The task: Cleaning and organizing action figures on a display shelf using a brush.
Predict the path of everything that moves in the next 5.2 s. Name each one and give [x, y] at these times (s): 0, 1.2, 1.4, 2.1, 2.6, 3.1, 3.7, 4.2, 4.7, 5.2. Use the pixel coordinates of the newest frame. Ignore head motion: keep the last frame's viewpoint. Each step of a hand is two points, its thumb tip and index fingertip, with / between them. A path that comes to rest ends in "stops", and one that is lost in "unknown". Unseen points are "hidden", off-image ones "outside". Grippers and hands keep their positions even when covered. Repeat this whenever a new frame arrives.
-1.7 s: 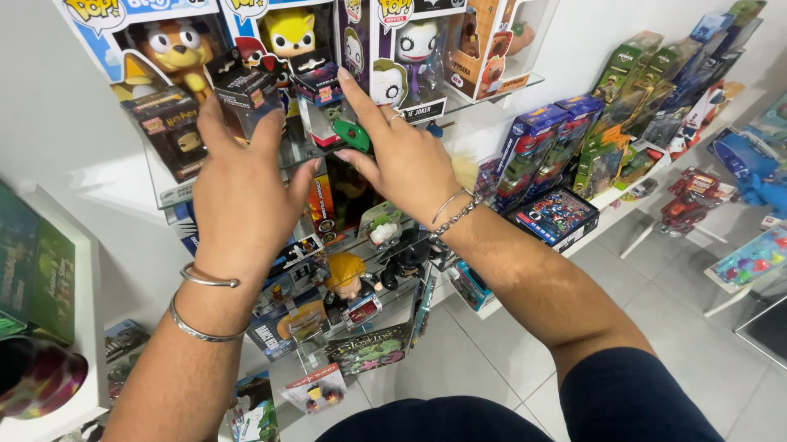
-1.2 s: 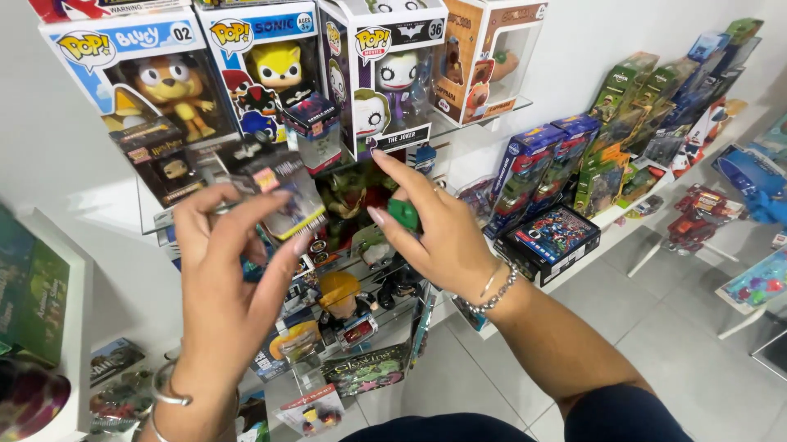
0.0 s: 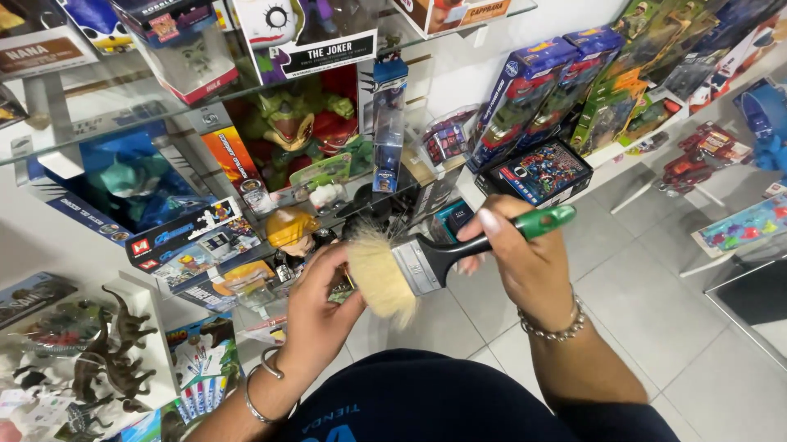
green-handled paintbrush: [449, 254] [385, 313] [424, 268] [422, 298] [424, 303] [408, 276] [452, 262] [448, 279] [477, 271] [435, 303]
small Transformers keychain box: [342, 282] [327, 248] [313, 246] [69, 56] [82, 57] stops
small Harry Potter keychain box: [10, 108] [10, 108] [10, 108] [10, 108] outside [212, 193] [324, 233] [339, 238] [363, 254] [343, 217]
left hand: [368, 286]/[361, 248] [312, 248]/[307, 248] [298, 252]/[290, 250] [92, 84]/outside outside [199, 203]/[133, 180] [312, 250]/[293, 219] [322, 241]/[321, 228] [358, 288]/[330, 241] [327, 221]/[313, 179]
right hand: [492, 211]/[465, 232] [399, 344]/[394, 326] [435, 291]/[435, 291] [428, 305]/[431, 307] [424, 310]/[432, 308] [433, 297]/[427, 274] [493, 283]/[483, 273] [483, 303]/[471, 292] [515, 285]/[502, 277] [454, 316]/[445, 307]

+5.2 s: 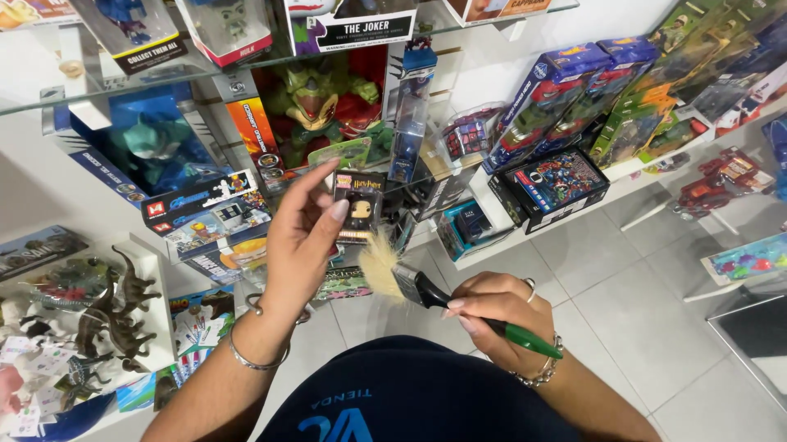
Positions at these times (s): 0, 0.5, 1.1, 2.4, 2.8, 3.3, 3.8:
green-handled paintbrush: [445, 300] [465, 278] [476, 242] [470, 240] [469, 246] [440, 249] [473, 282]
small Harry Potter keychain box: [358, 205] [366, 192] [399, 217] [413, 227] [415, 233] [403, 257] outside
left hand: [344, 207]/[334, 163] [360, 196]/[340, 158] [394, 218]/[382, 178] [392, 238]/[416, 218] [381, 232]/[424, 233] [383, 271]/[391, 228] outside
right hand: [463, 314]/[455, 305] [484, 294]/[477, 283] [433, 259]/[457, 194] [410, 265]/[470, 165] [404, 272]/[468, 172] [402, 299]/[425, 210] [433, 302]/[447, 242]

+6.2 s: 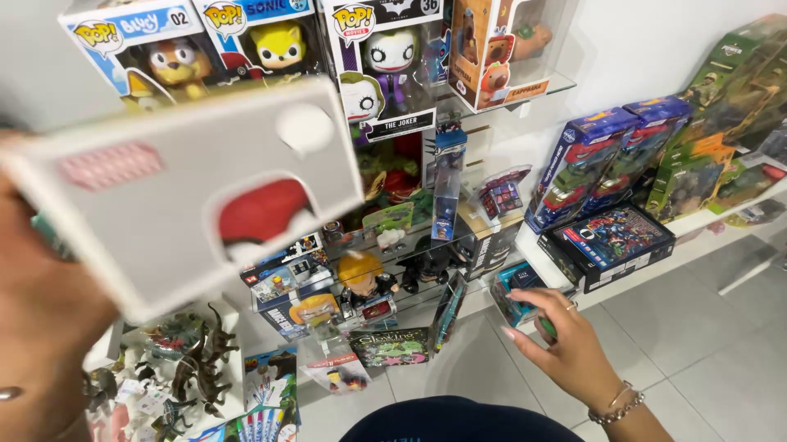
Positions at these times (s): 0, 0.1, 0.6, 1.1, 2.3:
green-handled paintbrush: [545, 325] [542, 319] [536, 342] [521, 320] [544, 301]
Spider-Man Funko Pop box: [197, 196] [288, 248] [397, 297] [442, 305] [439, 300]
left hand: [186, 228]/[77, 156] [250, 249]/[215, 200] [367, 303]/[340, 267] [405, 307]/[397, 283] [428, 335]/[399, 299]
right hand: [511, 335]/[508, 298] [504, 328]/[503, 287] [481, 346]/[487, 299] [476, 342]/[480, 292] [493, 313]/[514, 282]

